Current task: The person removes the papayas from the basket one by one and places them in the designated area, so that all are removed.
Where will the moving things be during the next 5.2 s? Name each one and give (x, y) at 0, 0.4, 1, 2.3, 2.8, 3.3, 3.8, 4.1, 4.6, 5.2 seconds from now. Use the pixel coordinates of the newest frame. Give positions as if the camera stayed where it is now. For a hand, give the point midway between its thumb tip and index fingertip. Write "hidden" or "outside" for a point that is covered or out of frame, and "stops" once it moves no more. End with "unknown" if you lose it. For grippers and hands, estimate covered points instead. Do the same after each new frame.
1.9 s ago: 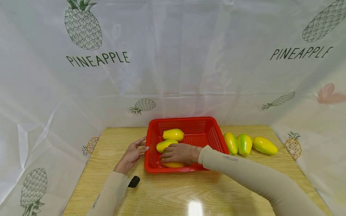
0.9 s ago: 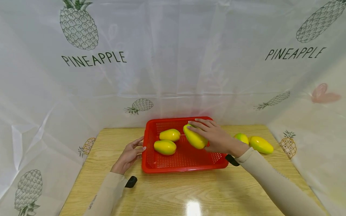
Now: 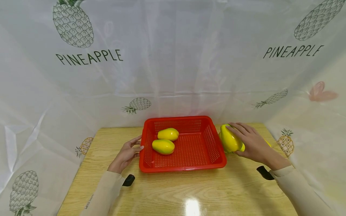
yellow-green papaya: (230, 139) (238, 148) (237, 157) (235, 165) (235, 165) (234, 165) (230, 163) stops
right hand: (233, 142) (239, 152) (238, 161) (237, 169) (237, 169) (237, 169) (236, 166) (233, 160) (214, 146) (184, 142)

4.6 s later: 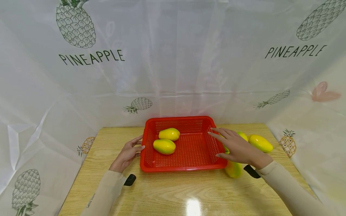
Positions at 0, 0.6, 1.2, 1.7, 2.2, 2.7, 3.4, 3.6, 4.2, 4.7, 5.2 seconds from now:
yellow-green papaya: (164, 146) (164, 146) (164, 146) (164, 146) (165, 146) (167, 148) (170, 149) (171, 150) (185, 141) (205, 136) (224, 139)
right hand: (215, 146) (185, 142) (169, 147) (164, 151) (163, 151) (165, 152) (168, 153) (169, 153) (183, 144) (204, 139) (224, 141)

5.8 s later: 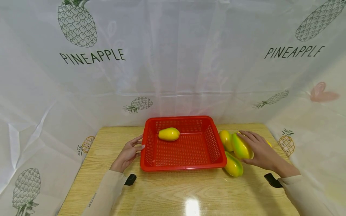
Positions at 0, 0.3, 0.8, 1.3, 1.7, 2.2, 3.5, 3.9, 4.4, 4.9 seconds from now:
yellow-green papaya: (242, 146) (248, 151) (251, 160) (250, 164) stops
right hand: (242, 149) (248, 154) (251, 162) (251, 167) (250, 169) (249, 169) (231, 142) (212, 134) (193, 134) (180, 135)

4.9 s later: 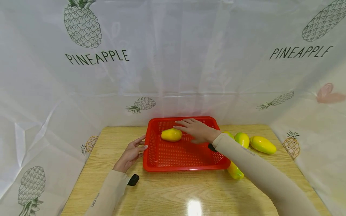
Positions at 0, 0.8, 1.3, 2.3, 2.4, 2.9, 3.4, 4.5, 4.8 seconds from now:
yellow-green papaya: (172, 135) (171, 135) (171, 135) (177, 140) (179, 140) (185, 137) (199, 135) (245, 140) (258, 146)
right hand: (183, 136) (171, 141) (171, 142) (176, 141) (177, 142) (184, 139) (198, 136) (247, 144) (260, 150)

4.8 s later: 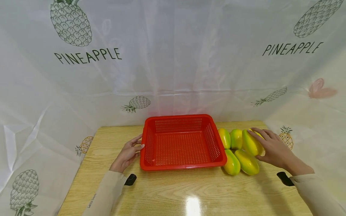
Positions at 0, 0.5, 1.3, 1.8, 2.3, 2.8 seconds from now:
yellow-green papaya: (252, 143) (263, 152) (263, 159) (261, 159) (258, 158) (258, 158)
right hand: (255, 146) (267, 155) (265, 162) (263, 163) stops

